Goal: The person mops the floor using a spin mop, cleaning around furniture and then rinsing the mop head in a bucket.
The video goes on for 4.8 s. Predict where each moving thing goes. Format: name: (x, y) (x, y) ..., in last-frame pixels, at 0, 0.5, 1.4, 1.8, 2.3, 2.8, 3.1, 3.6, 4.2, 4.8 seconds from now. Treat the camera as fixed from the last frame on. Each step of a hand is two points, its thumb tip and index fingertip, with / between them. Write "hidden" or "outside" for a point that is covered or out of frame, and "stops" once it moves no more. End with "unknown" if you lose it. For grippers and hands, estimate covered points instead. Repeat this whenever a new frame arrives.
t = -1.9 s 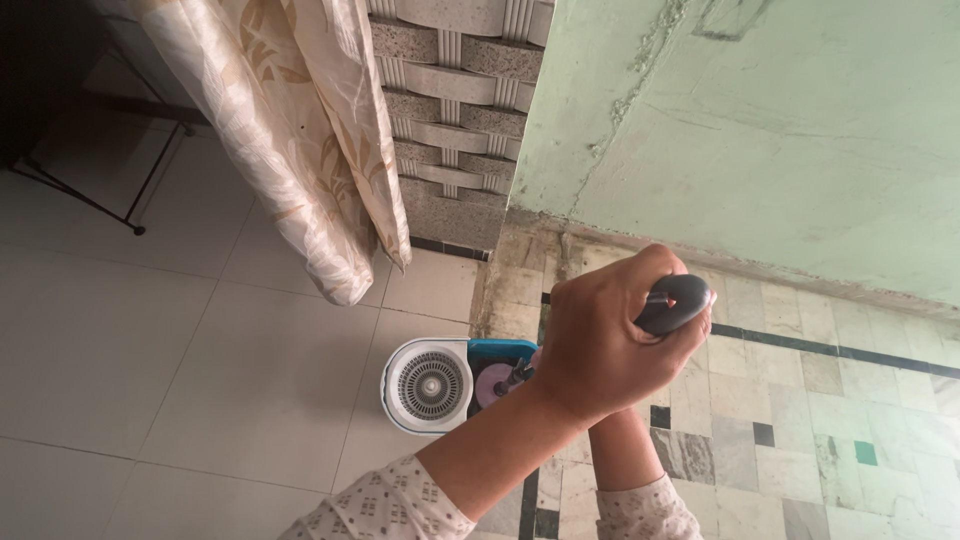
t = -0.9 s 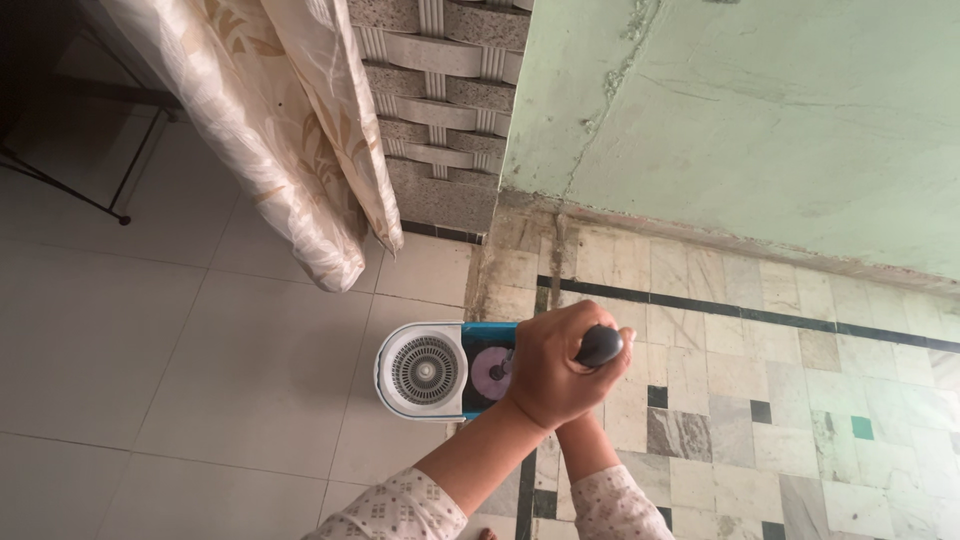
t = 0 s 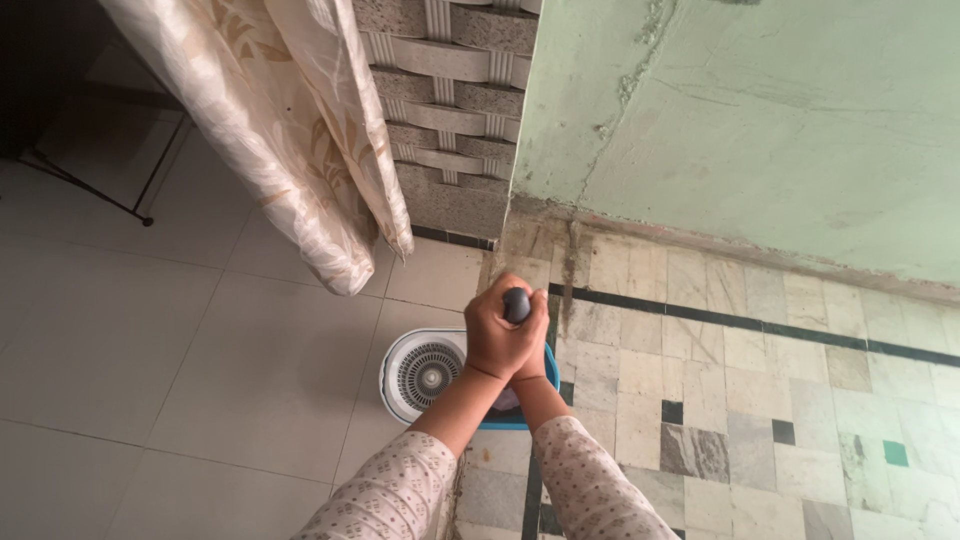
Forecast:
pink spin mop with grey grip: (513, 333) (503, 324) (529, 362) (539, 354) (581, 278) (673, 265) hidden hidden (338, 242) (456, 232)
left hand: (540, 291)/(526, 299) (526, 287)/(514, 294) (591, 336)/(580, 300) (623, 318)/(604, 260) (640, 293)/(576, 117) (694, 203)/(709, 250) unknown
right hand: (521, 307)/(522, 299) (508, 303)/(499, 301) (528, 312)/(536, 297) (594, 277)/(578, 274) (587, 162)/(603, 187) outside/(766, 61) unknown

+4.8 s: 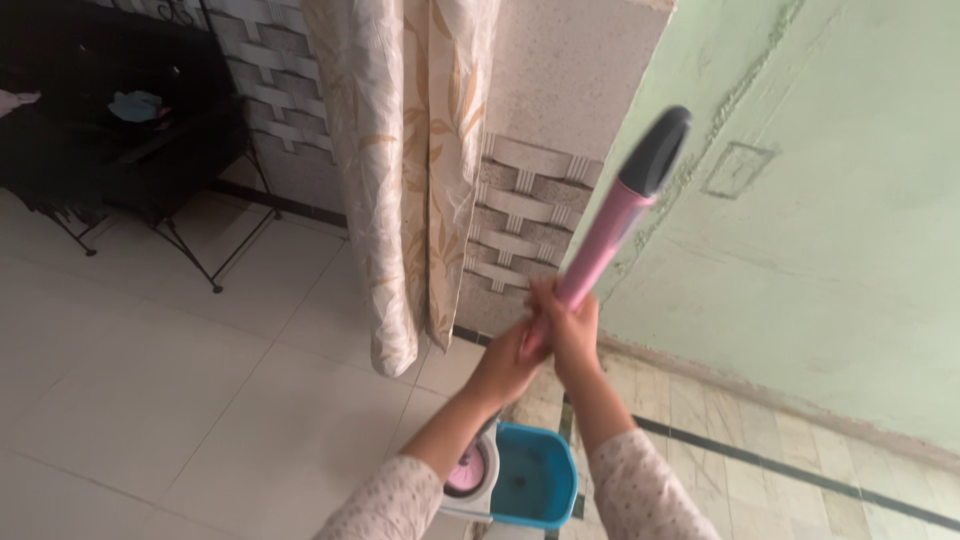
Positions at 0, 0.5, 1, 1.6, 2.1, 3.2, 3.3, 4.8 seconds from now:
pink spin mop with grey grip: (547, 318) (572, 368) (563, 374) (552, 364) (560, 292) (499, 391) (494, 364) (499, 397)
left hand: (553, 346)/(547, 322) (472, 452)/(463, 427) (467, 473)/(462, 458) (461, 488)/(447, 478) (574, 292)/(574, 218) (541, 328)/(525, 330) (540, 301)/(527, 306) (543, 341)/(529, 342)
right hand: (531, 289)/(536, 296) (529, 363)/(530, 376) (539, 330)/(546, 351) (521, 321)/(530, 339) (513, 325)/(522, 320) (490, 361)/(491, 344) (482, 343)/(492, 321) (489, 368)/(504, 350)

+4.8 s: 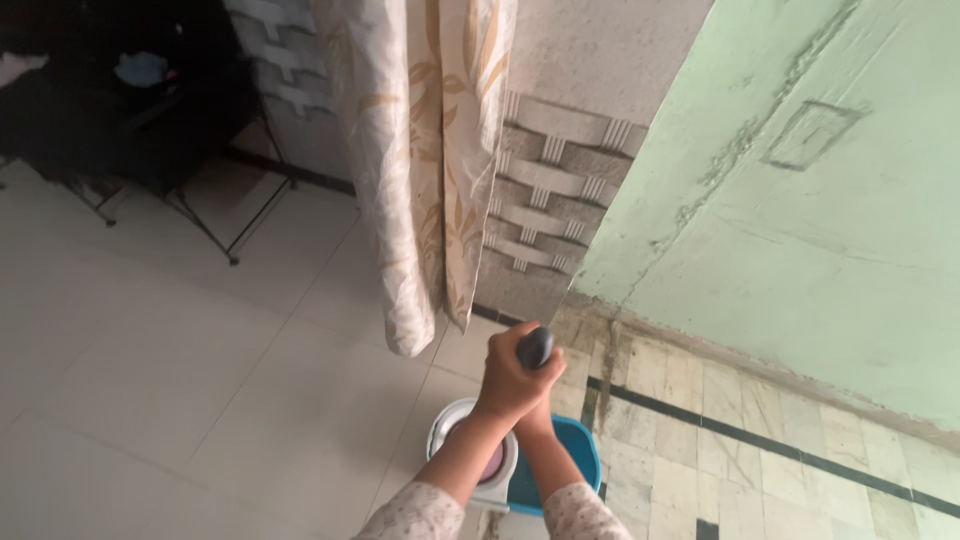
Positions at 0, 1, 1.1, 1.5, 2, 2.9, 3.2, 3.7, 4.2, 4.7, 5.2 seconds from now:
pink spin mop with grey grip: (513, 399) (239, 240) (180, 203) outside outside outside outside outside outside outside hidden
left hand: (562, 345)/(546, 346) (399, 388)/(380, 363) (359, 372)/(341, 362) (119, 336)/(99, 349) outside outside outside outside outside outside unknown
right hand: (504, 362)/(521, 342) outside unknown

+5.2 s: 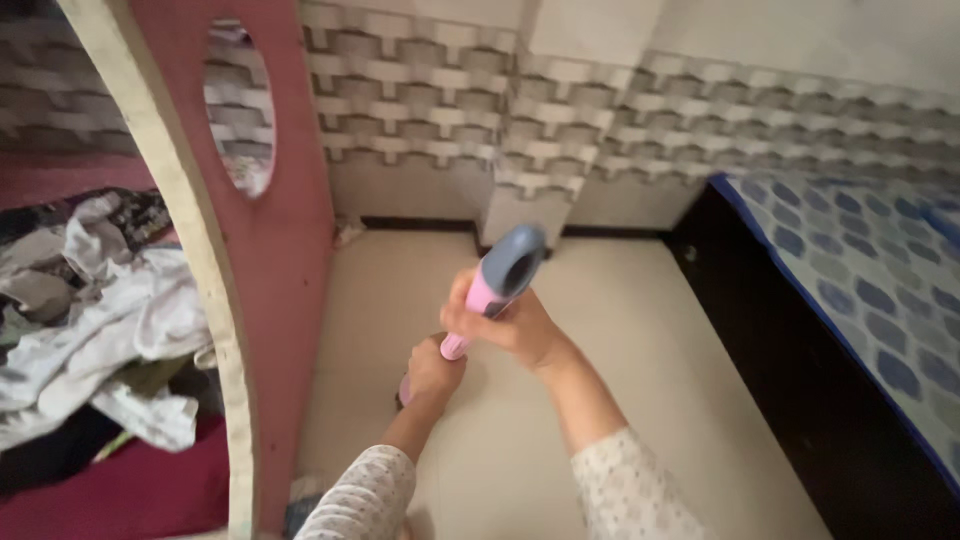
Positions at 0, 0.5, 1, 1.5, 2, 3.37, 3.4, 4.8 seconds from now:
pink spin mop with grey grip: (454, 345) (405, 240) (398, 233) (417, 171) (475, 149) (488, 191) (477, 193) (712, 235)
left hand: (460, 353)/(455, 342) (418, 269)/(402, 259) (400, 259)/(394, 269) (424, 203)/(419, 212) (472, 186)/(470, 188) (485, 219)/(482, 220) (474, 219)/(470, 221) (701, 265)/(692, 265)
right hand: (448, 313)/(460, 306) (399, 191)/(407, 190) (401, 174)/(407, 175) (419, 114)/(426, 114) (486, 87)/(488, 89) (501, 138)/(504, 137) (490, 141)/(493, 140) (741, 182)/(744, 182)

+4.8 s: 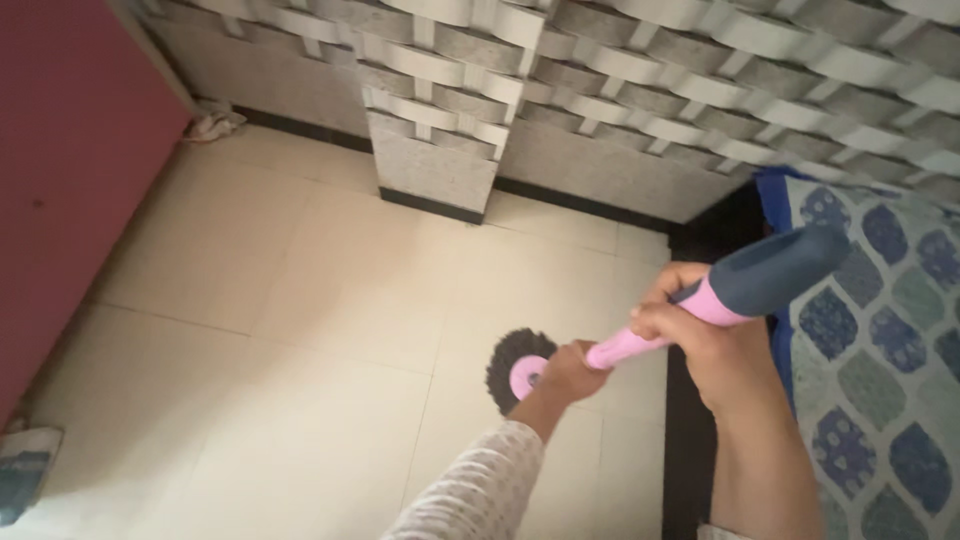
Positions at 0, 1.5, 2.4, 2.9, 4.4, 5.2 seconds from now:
pink spin mop with grey grip: (607, 354) outside (624, 500) (621, 302) (850, 332) (469, 322)
left hand: (610, 363)/(605, 352) (79, 392)/(73, 380) (587, 455)/(586, 445) (595, 300)/(588, 274) (822, 330)/(808, 323) (473, 312)/(464, 306)
right hand: (642, 319)/(650, 322) outside outside (699, 322)/(716, 328) (933, 333)/(927, 345) (496, 340)/(499, 348)

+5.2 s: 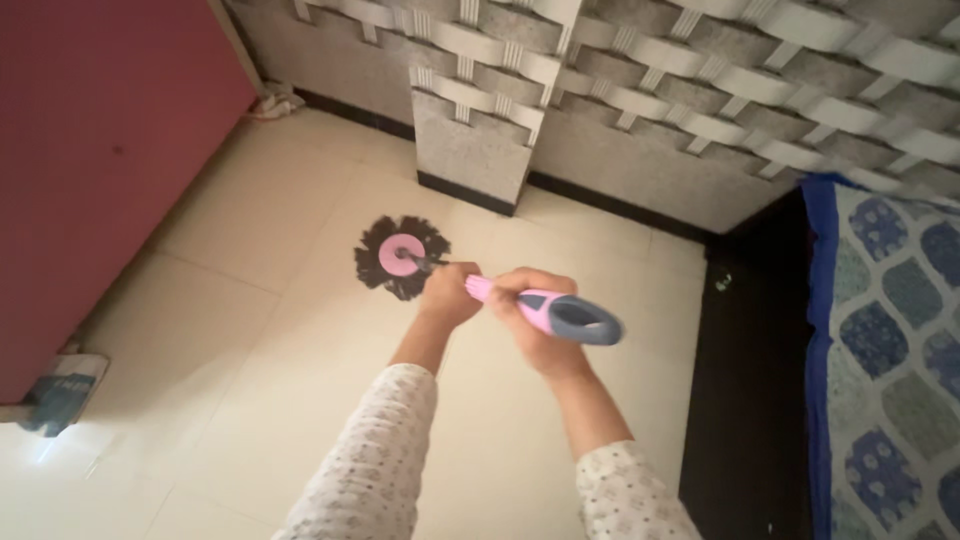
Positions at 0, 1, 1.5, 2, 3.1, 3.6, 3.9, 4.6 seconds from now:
pink spin mop with grey grip: (482, 288) outside outside (202, 479) outside outside outside outside
left hand: (490, 289)/(482, 284) outside outside (278, 439)/(282, 426) outside outside outside outside
right hand: (500, 292)/(502, 301) outside outside outside outside outside outside outside

